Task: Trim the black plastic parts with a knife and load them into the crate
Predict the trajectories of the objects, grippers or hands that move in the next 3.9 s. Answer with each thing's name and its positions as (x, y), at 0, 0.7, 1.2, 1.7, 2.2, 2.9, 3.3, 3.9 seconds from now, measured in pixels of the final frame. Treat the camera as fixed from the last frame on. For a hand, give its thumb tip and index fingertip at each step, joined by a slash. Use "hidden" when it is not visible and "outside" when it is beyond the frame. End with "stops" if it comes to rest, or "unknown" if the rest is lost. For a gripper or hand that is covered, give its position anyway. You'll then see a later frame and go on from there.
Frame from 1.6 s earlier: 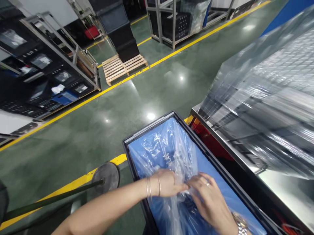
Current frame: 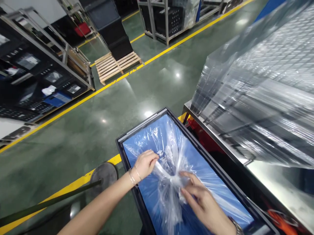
clear plastic liner bag: (175, 179) (176, 173) (173, 173) (172, 177) (172, 171) (168, 173) (158, 163) (160, 142)
left hand: (155, 159)/(159, 163) (175, 176)/(181, 177) (172, 193)/(176, 199) (166, 176)/(167, 180) (169, 175)/(167, 178) (166, 172)/(162, 174) (156, 163)/(152, 165) (163, 152)/(160, 140)
right hand: (181, 188)/(183, 203) (170, 181)/(166, 182) (168, 184)/(163, 171) (173, 176)/(169, 181) (172, 180)/(169, 171) (172, 180)/(166, 174) (153, 170)/(153, 170) (148, 179)/(151, 179)

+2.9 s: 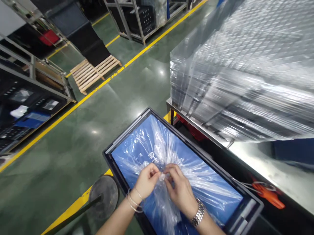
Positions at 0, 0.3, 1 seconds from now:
clear plastic liner bag: (163, 174) (153, 166) (152, 144)
left hand: (161, 173)/(158, 177) (150, 166)/(147, 170) (157, 154)/(151, 142)
right hand: (169, 179)/(162, 175) (149, 174)/(148, 175) (145, 185)/(149, 184)

